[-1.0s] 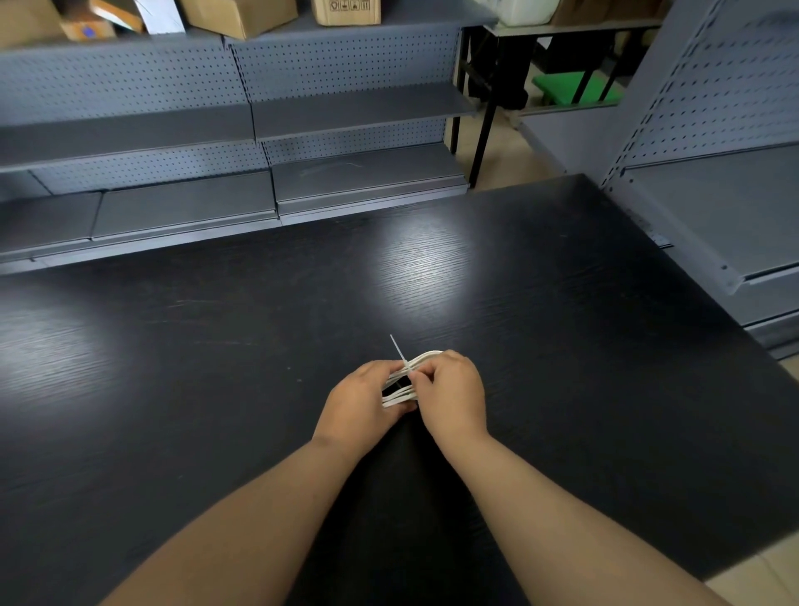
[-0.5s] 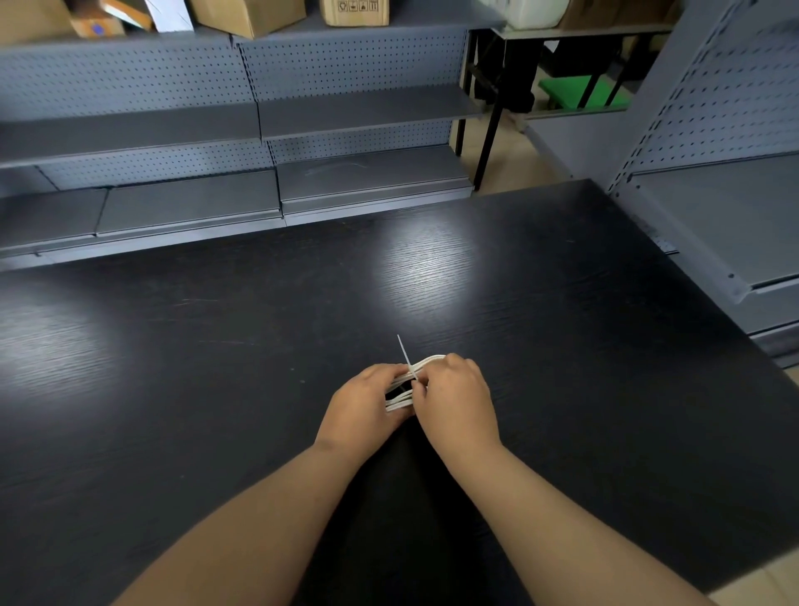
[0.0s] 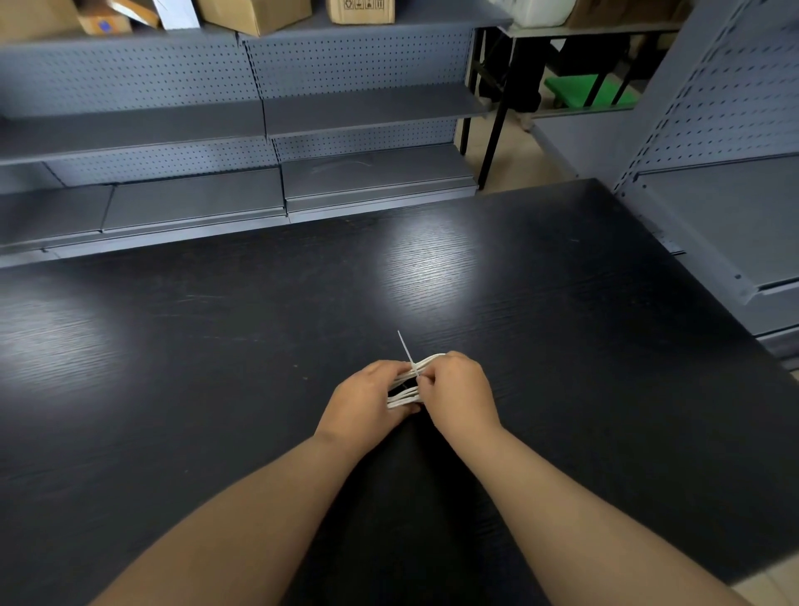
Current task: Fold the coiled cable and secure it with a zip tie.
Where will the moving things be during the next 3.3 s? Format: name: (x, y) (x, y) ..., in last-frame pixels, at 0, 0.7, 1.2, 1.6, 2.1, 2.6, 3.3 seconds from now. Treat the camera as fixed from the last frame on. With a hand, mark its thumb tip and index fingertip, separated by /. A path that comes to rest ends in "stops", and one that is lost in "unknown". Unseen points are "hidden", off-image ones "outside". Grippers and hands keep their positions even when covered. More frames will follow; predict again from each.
right hand: (427, 365)/(424, 373) (426, 366)/(423, 380) (409, 341)/(411, 349) (402, 341)/(401, 344) (408, 331)/(407, 334) (415, 321)/(413, 326) (421, 338)/(414, 336)

